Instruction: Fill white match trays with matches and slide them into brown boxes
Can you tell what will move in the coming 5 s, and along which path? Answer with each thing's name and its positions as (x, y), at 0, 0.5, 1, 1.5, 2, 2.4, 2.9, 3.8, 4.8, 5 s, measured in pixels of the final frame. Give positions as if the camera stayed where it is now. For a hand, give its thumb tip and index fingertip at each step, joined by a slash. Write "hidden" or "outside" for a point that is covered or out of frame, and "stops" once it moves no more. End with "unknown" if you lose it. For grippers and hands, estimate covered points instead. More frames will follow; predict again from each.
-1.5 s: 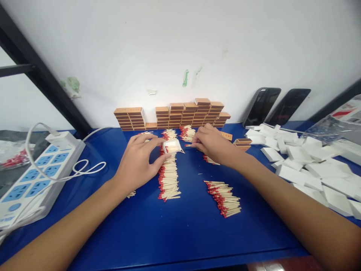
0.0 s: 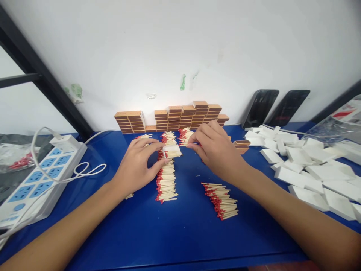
white match tray: (172, 151) (177, 157) (177, 157) (177, 156) (170, 149) stops
red-tipped match: (184, 145) (176, 154) (175, 154) hidden hidden hidden hidden hidden hidden hidden
left hand: (168, 159)/(166, 147) (172, 163)/(173, 150) (172, 163)/(173, 151) (172, 163)/(172, 150) (167, 157)/(164, 146) stops
right hand: (188, 144)/(191, 146) (180, 151)/(183, 154) (180, 152)/(181, 156) (187, 143)/(188, 146) (191, 145)/(190, 146) (190, 149)/(192, 151) (192, 146)/(195, 150) (191, 146)/(195, 149) (187, 151)/(190, 155) (189, 150)/(193, 155)

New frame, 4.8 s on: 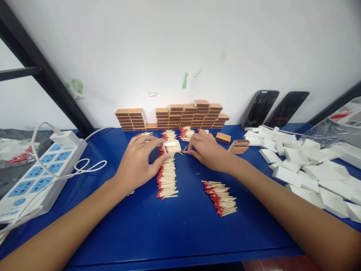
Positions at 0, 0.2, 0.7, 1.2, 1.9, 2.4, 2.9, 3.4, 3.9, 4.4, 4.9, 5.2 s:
white match tray: (172, 147) (172, 146) (174, 150) (175, 154) stops
red-tipped match: (186, 152) (187, 151) (181, 148) (176, 152) (178, 152) (176, 152) hidden hidden hidden hidden hidden hidden
left hand: (169, 155)/(166, 143) (169, 155)/(165, 143) (171, 158)/(169, 145) (172, 160)/(173, 148) stops
right hand: (188, 150)/(190, 153) (190, 148)/(193, 153) (185, 145)/(188, 149) (180, 151)/(180, 154) (185, 151)/(185, 153) (181, 153)/(181, 155) (196, 138)/(195, 140) (190, 142)/(192, 144) (191, 142)/(193, 145) (189, 141)/(190, 143) (189, 140)/(191, 145) (187, 143)/(190, 146)

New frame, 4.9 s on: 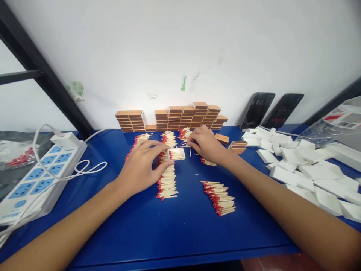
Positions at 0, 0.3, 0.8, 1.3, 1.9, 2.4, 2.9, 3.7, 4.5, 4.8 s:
white match tray: (177, 154) (176, 154) (175, 153) (174, 152) (174, 152) (176, 154) (176, 152) (172, 147) stops
red-tipped match: (187, 145) (185, 147) (186, 147) (188, 145) (186, 145) (178, 151) hidden hidden hidden hidden
left hand: (173, 162)/(171, 150) (173, 162)/(170, 149) (171, 161)/(169, 149) (169, 159)/(168, 148) (170, 159)/(167, 147) (172, 161)/(171, 148) (172, 160)/(169, 148) (169, 155)/(165, 144) stops
right hand: (189, 141)/(191, 146) (186, 144)/(189, 147) (187, 144)/(190, 146) (191, 144)/(194, 146) (189, 143)/(193, 146) (183, 150)/(184, 151) (189, 141)/(188, 145) (190, 143)/(191, 146) (190, 147)/(190, 150) (190, 149)/(193, 150)

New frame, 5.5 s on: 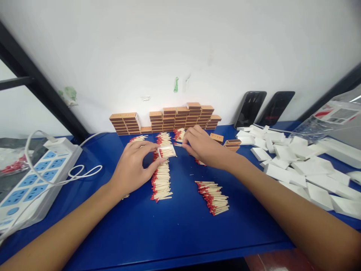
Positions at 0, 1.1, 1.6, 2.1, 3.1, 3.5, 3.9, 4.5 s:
red-tipped match: hidden hidden (181, 141) (180, 145) (181, 149) (182, 148) (180, 144) (169, 154)
right hand: (183, 144)/(185, 147) (184, 142)/(183, 142) (183, 143)/(182, 143) (183, 143)/(184, 145) (183, 148)/(184, 148) (183, 146)/(184, 148) (183, 141)/(184, 144) (173, 152)/(173, 155)

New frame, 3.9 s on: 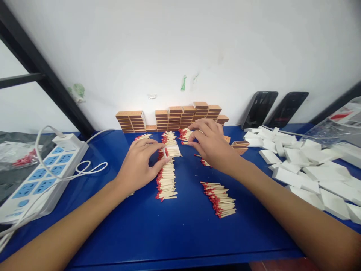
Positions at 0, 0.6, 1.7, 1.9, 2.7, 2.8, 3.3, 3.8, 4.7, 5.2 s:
red-tipped match: (186, 143) (175, 153) hidden hidden hidden hidden hidden hidden hidden hidden
red-tipped match: hidden hidden hidden hidden (189, 145) (188, 145) (187, 145) (187, 147) (182, 145) (175, 151)
right hand: (189, 141)/(190, 143) (179, 151)/(179, 154) (189, 144)/(186, 141) (189, 144)/(187, 141) (193, 145)/(195, 147) (192, 145)/(195, 148) (188, 144)/(191, 145) (188, 145)/(191, 146) (186, 144)/(187, 146) (177, 152)/(179, 153)

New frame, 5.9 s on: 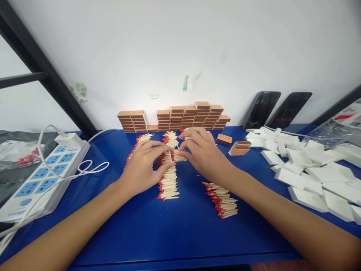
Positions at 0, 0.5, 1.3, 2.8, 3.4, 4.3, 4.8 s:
red-tipped match: hidden hidden hidden hidden (189, 145) (174, 153) (176, 151)
right hand: (180, 151)/(182, 152) (180, 151)/(182, 153) (180, 151)/(182, 154) (192, 143)/(190, 141) (191, 144)/(192, 146) (179, 153)/(178, 155) (182, 151)/(180, 152)

